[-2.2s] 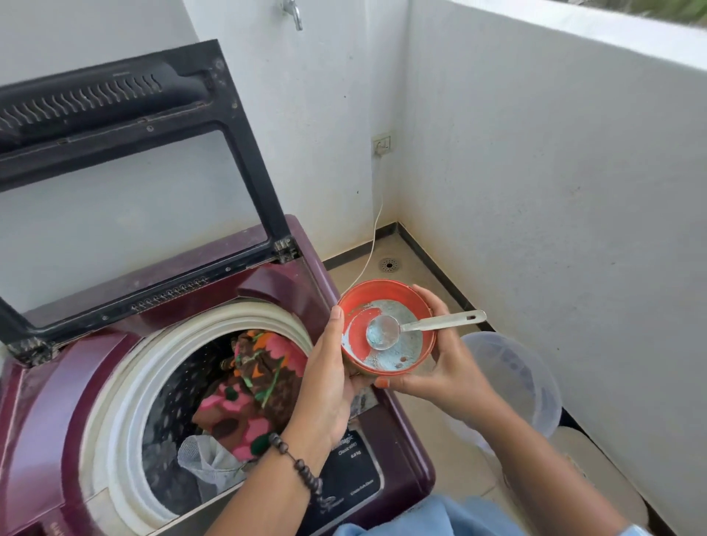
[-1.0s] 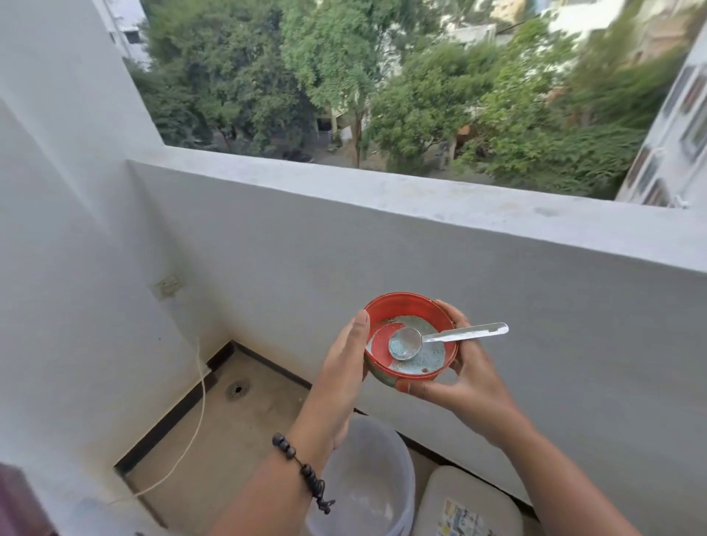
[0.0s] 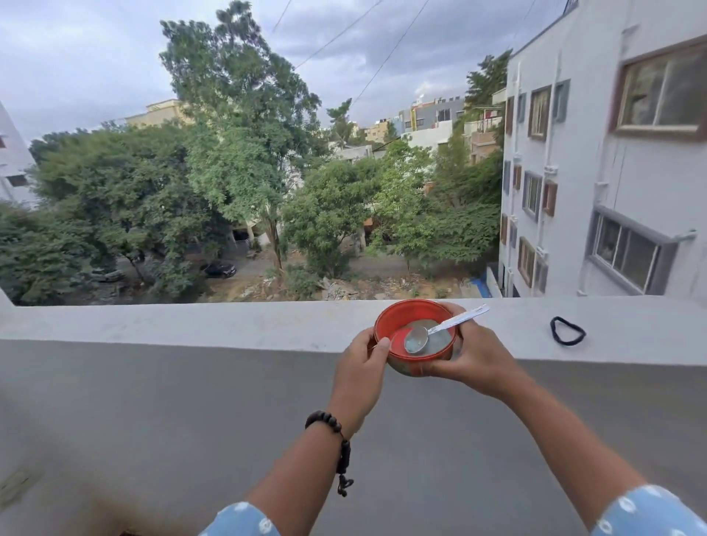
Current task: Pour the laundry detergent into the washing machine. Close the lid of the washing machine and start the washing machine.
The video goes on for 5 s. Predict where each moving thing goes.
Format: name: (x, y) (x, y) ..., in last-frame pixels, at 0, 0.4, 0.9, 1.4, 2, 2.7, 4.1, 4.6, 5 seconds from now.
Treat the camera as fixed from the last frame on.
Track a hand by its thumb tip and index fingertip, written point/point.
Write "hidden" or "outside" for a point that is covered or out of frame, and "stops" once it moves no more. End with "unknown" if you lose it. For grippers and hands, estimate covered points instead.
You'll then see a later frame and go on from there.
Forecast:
red and green detergent tub with spoon: (415, 337) (419, 322) (421, 318) (417, 315) (417, 315) (417, 315) hidden hidden hidden
left hand: (387, 336)/(399, 333) (391, 315)/(399, 318) (399, 315)/(397, 314) (395, 383)/(359, 336) (348, 464)/(315, 427) outside outside unknown
right hand: (409, 372)/(423, 305) (415, 344)/(426, 307) (414, 341)/(439, 304) (420, 375)/(467, 319) (378, 467)/(406, 409) outside outside unknown

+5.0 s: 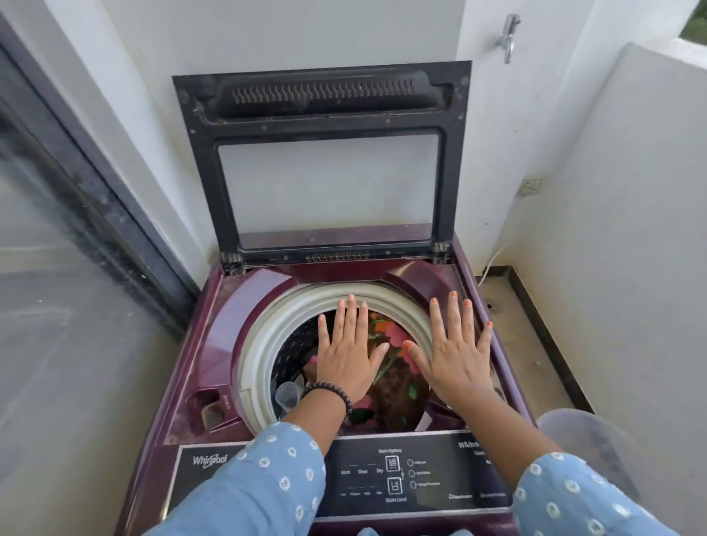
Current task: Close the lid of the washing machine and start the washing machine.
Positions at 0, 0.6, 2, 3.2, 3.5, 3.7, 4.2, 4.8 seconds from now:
maroon washing machine lid with glass window: (329, 168) (329, 168) (330, 161) (328, 173) (330, 178) (332, 185) (341, 209) (343, 270)
left hand: (387, 338)/(360, 299) (330, 302)/(303, 273) (309, 113)/(293, 51) (311, 110)/(292, 73) (309, 119)/(289, 85) (306, 128)/(286, 95) (332, 186)/(293, 149) (319, 286)/(299, 273)
right hand: (409, 338)/(436, 298) (343, 305)/(362, 267) (326, 118)/(338, 45) (331, 130)/(340, 86) (326, 132)/(337, 75) (327, 140)/(338, 82) (329, 179)/(346, 149) (343, 283)/(346, 258)

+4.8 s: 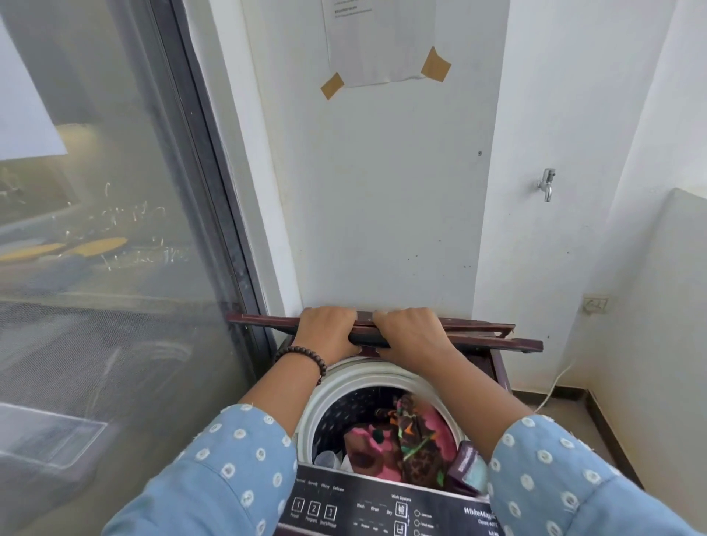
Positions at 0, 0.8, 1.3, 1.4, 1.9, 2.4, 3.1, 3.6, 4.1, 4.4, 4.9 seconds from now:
maroon washing machine lid with glass window: (381, 335) (378, 388) (380, 393) (379, 395) (375, 391) stops
left hand: (362, 341)/(350, 329) (355, 417)/(337, 448) (334, 408)/(349, 450) (334, 410)/(350, 452) (308, 418)/(339, 444) (281, 428)/(316, 461) (283, 421)/(321, 450) (284, 425)/(321, 453) (284, 426)/(320, 451) (287, 426)/(322, 449) (290, 427)/(322, 461)
right hand: (378, 340)/(382, 323) (352, 455)/(388, 455) (371, 446)/(389, 472) (372, 450)/(390, 473) (363, 464)/(375, 456) (296, 500)/(338, 442) (296, 488)/(335, 439) (292, 488)/(333, 444) (289, 491)/(331, 441) (288, 510)/(332, 440) (303, 534)/(333, 435)

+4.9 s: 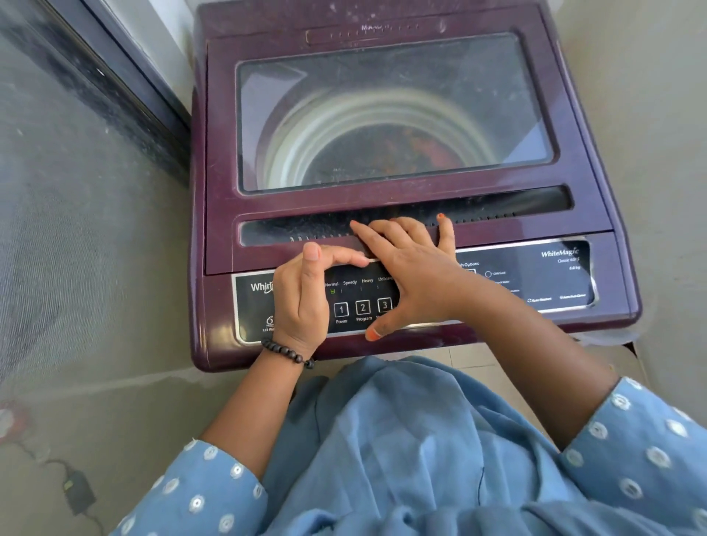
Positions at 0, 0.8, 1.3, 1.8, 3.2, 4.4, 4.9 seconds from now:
left hand: (305, 235)/(360, 257) (301, 237)/(357, 253) (313, 233)/(362, 251) (314, 227)/(363, 244) (448, 198)/(485, 231) (466, 200)/(501, 243) (393, 223)/(439, 262)
right hand: (363, 335)/(354, 218) (355, 299)/(354, 218) (357, 294)/(356, 218) (375, 305)/(363, 210) (466, 262)/(457, 200) (491, 273)/(467, 220) (439, 301)/(439, 217)

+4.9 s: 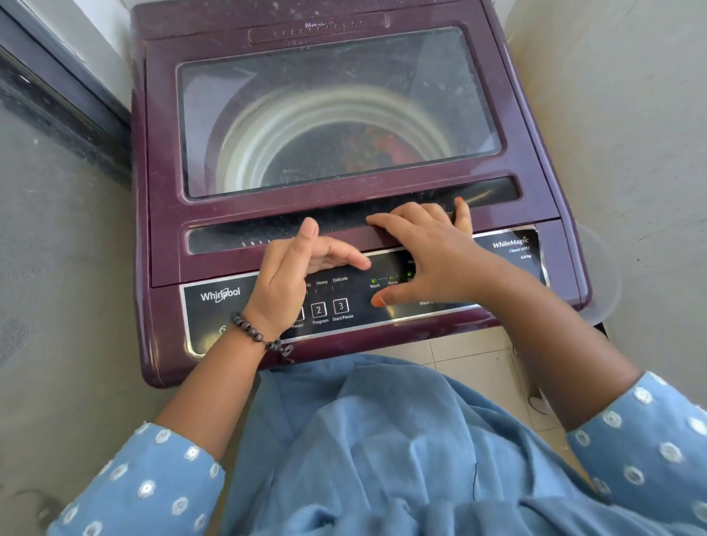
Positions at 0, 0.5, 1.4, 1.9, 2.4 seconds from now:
left hand: (306, 222)/(363, 259) (292, 226)/(353, 262) (294, 240)/(356, 274) (290, 248)/(353, 280) (295, 254)/(348, 280)
right hand: (369, 298)/(369, 212) (331, 309)/(323, 225) (330, 322)/(321, 238) (326, 327)/(319, 245) (337, 353)/(317, 246)

